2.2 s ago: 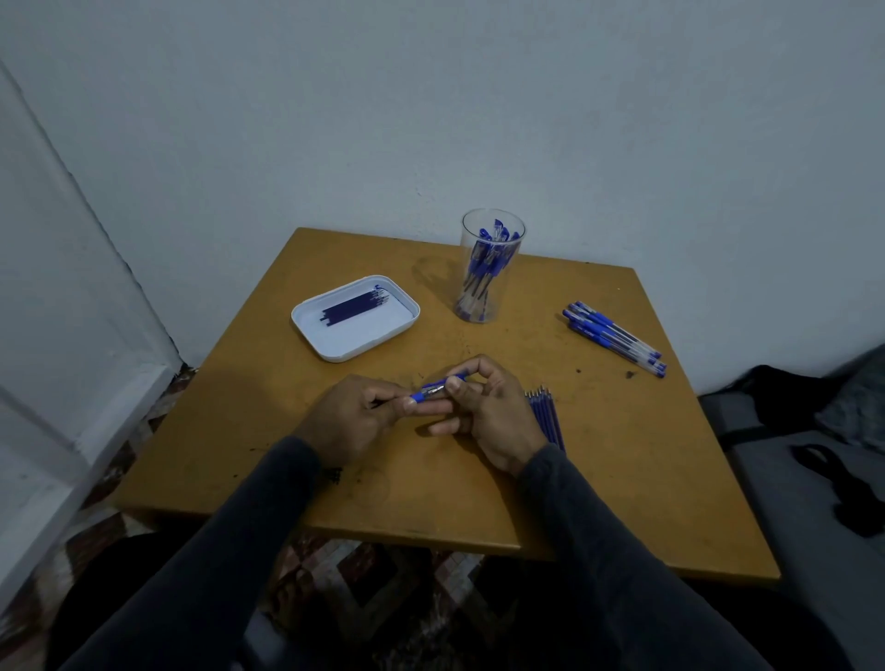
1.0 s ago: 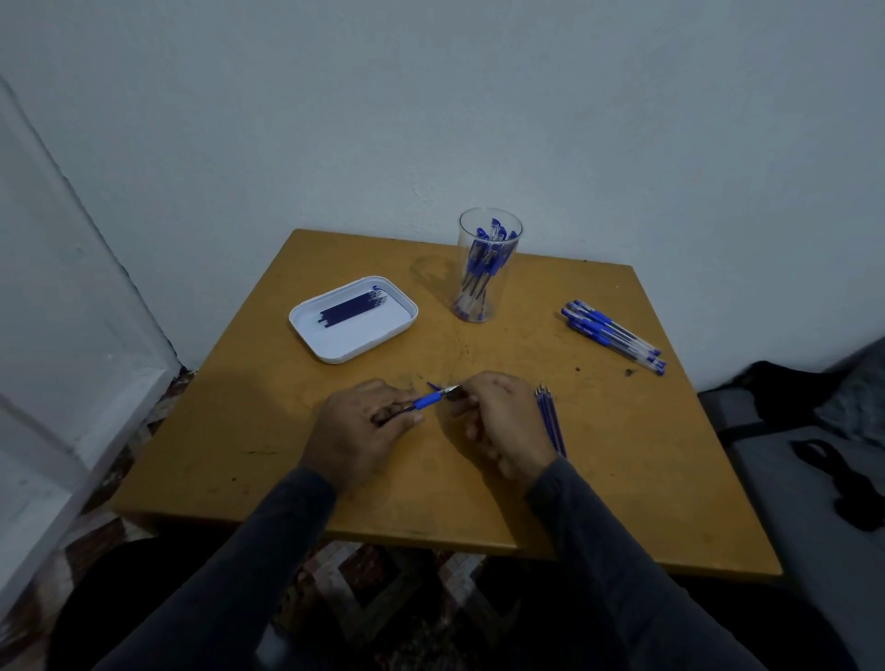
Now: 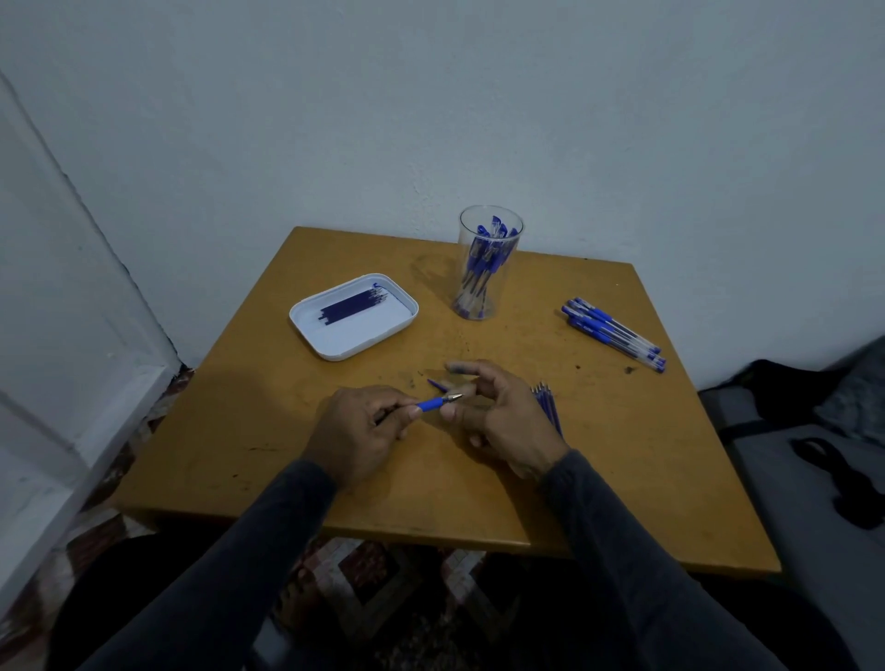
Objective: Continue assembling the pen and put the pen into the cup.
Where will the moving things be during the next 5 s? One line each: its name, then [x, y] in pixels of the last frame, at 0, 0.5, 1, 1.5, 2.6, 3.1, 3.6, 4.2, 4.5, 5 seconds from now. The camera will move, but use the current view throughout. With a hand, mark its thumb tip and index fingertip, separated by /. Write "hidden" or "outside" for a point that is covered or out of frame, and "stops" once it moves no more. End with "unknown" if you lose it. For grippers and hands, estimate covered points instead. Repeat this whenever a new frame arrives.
clear pen with blue grip: [418, 407] [416, 407] [414, 402] [412, 399] [406, 387] [410, 388] [413, 391] [414, 391] [413, 391] [324, 343]
small metal pen tip: [454, 396] [452, 396] [454, 387] [464, 376] hidden [444, 408] stops
blue ink refill: hidden hidden hidden hidden [436, 365] [461, 357] [577, 383] [558, 407] [558, 408] hidden
left hand: [417, 404]/[424, 407] [415, 406]/[424, 403] [412, 399]/[420, 407] [410, 394]/[418, 409] [404, 385]/[419, 378] [406, 381]/[422, 381] [409, 382]/[420, 390] [412, 383]/[422, 385] [411, 384]/[421, 384] [321, 344]/[336, 345]
right hand: [446, 403]/[445, 377] [454, 389]/[450, 393] [455, 390]/[446, 386] [461, 378]/[456, 378] [440, 374]/[430, 372] [508, 330]/[497, 333] [572, 381]/[571, 379] [563, 397]/[556, 403] [558, 395]/[555, 397] [434, 336]/[427, 329]

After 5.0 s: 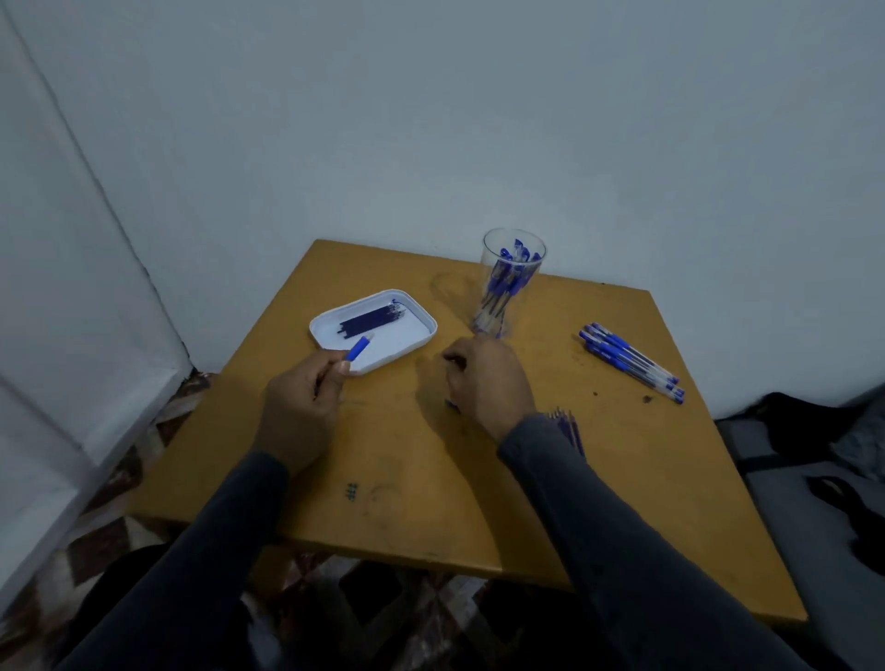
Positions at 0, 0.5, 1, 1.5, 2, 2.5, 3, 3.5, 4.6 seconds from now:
clear pen with blue grip: [344, 358] [276, 349] [281, 353] [296, 355] [422, 399] [459, 417] [455, 418] [440, 403] [450, 419]
small metal pen tip: [459, 429] [459, 429] [459, 429] [459, 429] [459, 429] [459, 429] [459, 429] [461, 427] [488, 403]
blue ink refill: hidden hidden [356, 328] [365, 323] [511, 352] [550, 376] [492, 397] [468, 377] hidden
left hand: [342, 360]/[357, 361] [273, 350]/[282, 353] [276, 352]/[284, 348] [291, 357]/[298, 356] [419, 400]/[431, 401] [455, 422]/[467, 414] [453, 422]/[464, 415] [437, 408]/[442, 393] [449, 422]/[456, 407]
right hand: [453, 356]/[445, 348] [366, 331]/[354, 327] [360, 331]/[353, 329] [385, 320]/[359, 332] [499, 359]/[489, 366] [538, 377]/[527, 385] [520, 370]/[513, 378] [469, 419]/[464, 410] [494, 395]/[492, 407]

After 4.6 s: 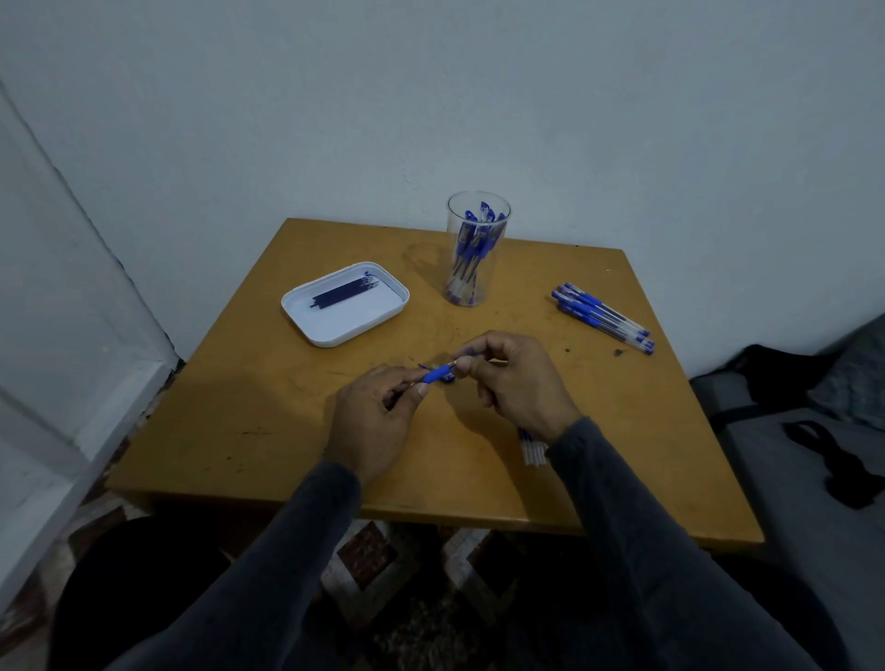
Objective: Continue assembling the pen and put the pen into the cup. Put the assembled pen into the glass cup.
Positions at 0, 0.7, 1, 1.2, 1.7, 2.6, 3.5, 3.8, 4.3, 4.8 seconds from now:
clear pen with blue grip: [422, 380] [425, 383] [426, 382] [424, 383] [397, 360] [420, 378] [447, 349] [517, 217] [483, 227] [472, 245]
clear and blue pen cap: [438, 374] [438, 374] [438, 374] [438, 374] [431, 371] [468, 352] [486, 325] [565, 203] [500, 193] hidden
small metal pen tip: [458, 362] [460, 367] [462, 365] [461, 370] [423, 327] hidden hidden hidden hidden hidden
left hand: [422, 383]/[428, 369] [424, 386]/[430, 372] [424, 386]/[430, 371] [423, 388]/[428, 373] [394, 365]/[395, 350] [417, 382]/[422, 365] [426, 382]/[415, 348] [441, 356]/[432, 320] [464, 346]/[458, 315] [465, 346]/[459, 318]
right hand: [463, 354]/[461, 366] [457, 356]/[458, 368] [463, 364]/[456, 361] [461, 365]/[457, 369] [436, 364]/[446, 364] [468, 348]/[465, 326] [477, 324]/[490, 290] [555, 199]/[574, 179] [503, 186]/[498, 169] [490, 190]/[486, 193]

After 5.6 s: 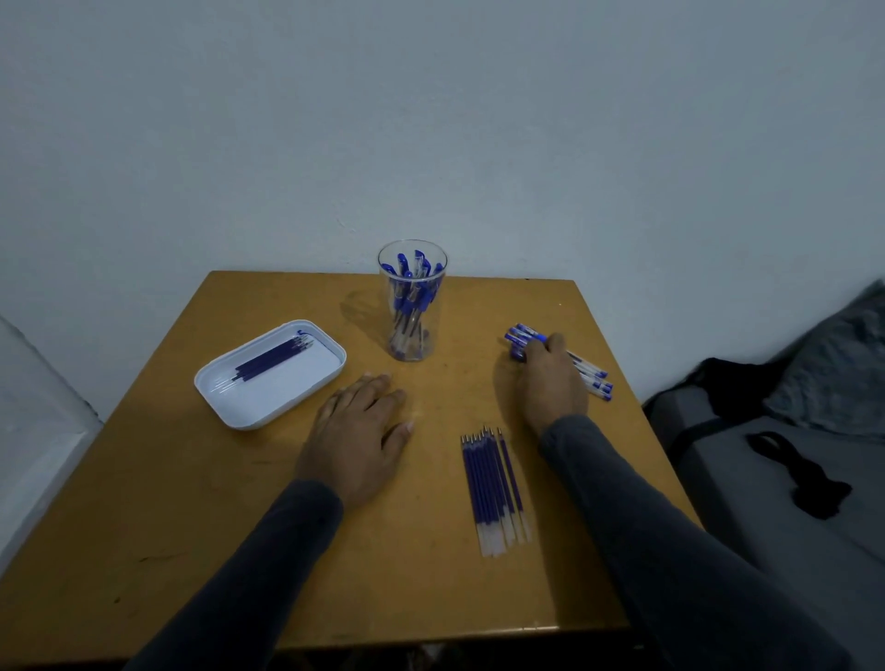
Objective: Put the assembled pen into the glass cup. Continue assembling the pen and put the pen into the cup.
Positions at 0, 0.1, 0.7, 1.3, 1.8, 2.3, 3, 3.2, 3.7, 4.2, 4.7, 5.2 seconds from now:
clear pen with blue grip: [563, 365] [563, 365] [559, 365] [446, 408] [333, 472] [343, 498] [321, 485] [328, 488] [343, 504] [349, 502] [350, 502] [344, 495]
clear and blue pen cap: hidden hidden hidden [418, 350] [371, 437] [383, 468] [405, 442] [400, 440] [385, 441] stops
small metal pen tip: hidden hidden hidden hidden hidden hidden [353, 451] [361, 453] [387, 476] [390, 477] [390, 478] [401, 456]
capped blue and clear pen: [560, 375] [560, 375] [547, 383] [534, 386] stops
left hand: [408, 417]/[404, 384] [408, 417]/[402, 384] [410, 417]/[404, 383] [379, 421]/[388, 434] [346, 465]/[354, 468] [357, 491]/[366, 503] [335, 474]/[346, 472] [337, 484]/[344, 470] [359, 500]/[358, 471] [354, 497]/[363, 472] [354, 498]/[361, 472] [350, 489]/[353, 467]
right hand: [526, 370]/[529, 351] [529, 368]/[530, 351] [518, 367]/[528, 336] [408, 345]/[410, 348] [355, 439]/[360, 437] [380, 471]/[374, 467] [412, 433]/[406, 430] [397, 440]/[398, 441] [394, 437]/[396, 472] [391, 491]/[379, 458] [390, 465]/[392, 476] [406, 451]/[400, 450]

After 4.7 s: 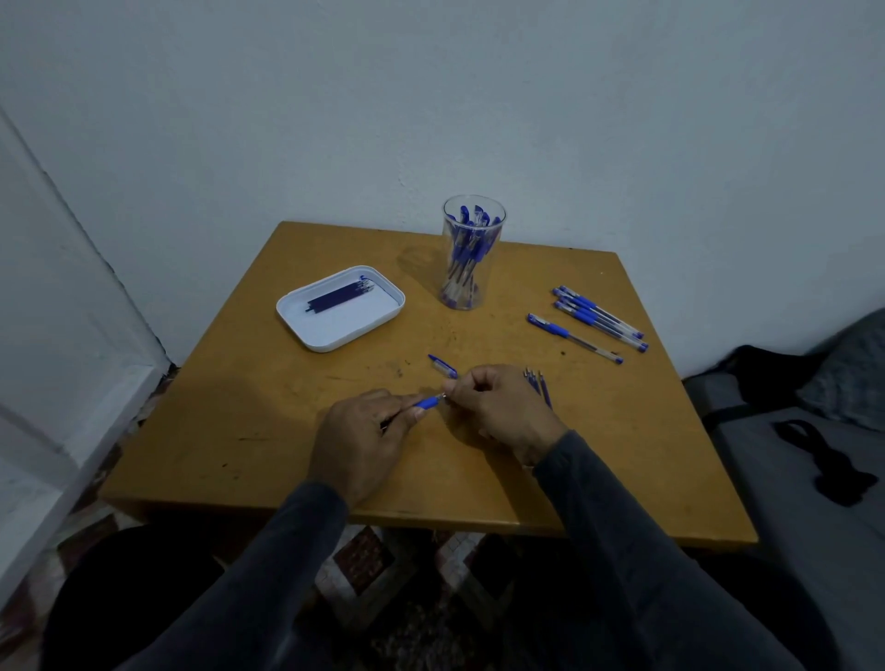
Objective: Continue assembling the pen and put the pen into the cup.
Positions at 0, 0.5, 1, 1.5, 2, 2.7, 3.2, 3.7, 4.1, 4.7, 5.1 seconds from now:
clear pen with blue grip: [413, 408] [408, 402] [400, 396] [405, 397] [404, 398] [406, 400] [402, 395] [289, 333] [248, 333] [256, 336] [313, 343]
small metal pen tip: [447, 394] [457, 377] [441, 393] stops
blue ink refill: hidden [444, 382] [434, 375] [442, 375] [502, 348] [544, 391] hidden hidden hidden hidden hidden
blue ink refill: hidden hidden hidden hidden hidden hidden hidden hidden hidden [319, 299] [376, 323]
left hand: [418, 403]/[421, 388] [413, 398]/[414, 384] [407, 397]/[405, 379] [413, 399]/[413, 380] [411, 399]/[412, 386] [413, 399]/[411, 384] [410, 396]/[407, 381] [297, 328]/[296, 328] [256, 327]/[258, 329] [261, 330]/[261, 327] [320, 341]/[317, 334]
right hand: [447, 383]/[447, 395] [461, 374]/[456, 373] [443, 387]/[444, 378] [444, 383]/[431, 387] [533, 326]/[521, 326] [548, 380]/[545, 393] [538, 369]/[539, 383] [373, 307]/[365, 301] [327, 298]/[320, 303] [329, 295]/[314, 293] [378, 320]/[371, 313]

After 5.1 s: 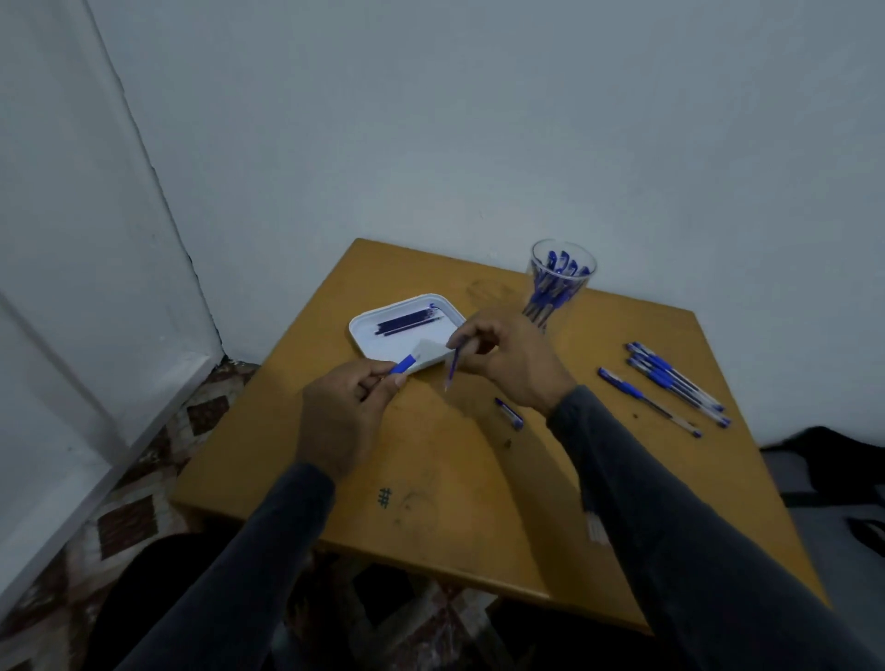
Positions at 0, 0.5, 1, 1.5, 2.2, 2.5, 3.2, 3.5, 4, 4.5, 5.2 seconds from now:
clear pen with blue grip: [389, 374] [489, 427] [497, 440] [498, 442] [490, 430] [490, 432] [495, 439] [497, 441] [496, 444] [496, 447] [474, 416]
small metal pen tip: [507, 443] [507, 443] [507, 443] [508, 443] [509, 444] [509, 440] [538, 422] [534, 427] [533, 429] [532, 436] [503, 387]
blue ink refill: [454, 362] [584, 389] [592, 403] [572, 415] [524, 409] [527, 412] hidden hidden hidden hidden hidden
left hand: [397, 374]/[393, 365] [495, 428]/[497, 417] [504, 443]/[507, 431] [505, 446]/[511, 434] [494, 434]/[499, 420] [495, 435]/[497, 422] [500, 442]/[502, 431] [501, 443]/[502, 431] [502, 444]/[504, 433] [505, 450]/[506, 435] [473, 422]/[475, 403]
right hand: [456, 359]/[450, 352] [567, 392]/[556, 404] [574, 407]/[563, 414] [554, 418]/[544, 417] [528, 434]/[518, 424] [519, 433]/[511, 428] [542, 424]/[532, 424] [542, 417]/[534, 421] [541, 408]/[538, 445] [534, 434]/[530, 433] [510, 411]/[517, 406]

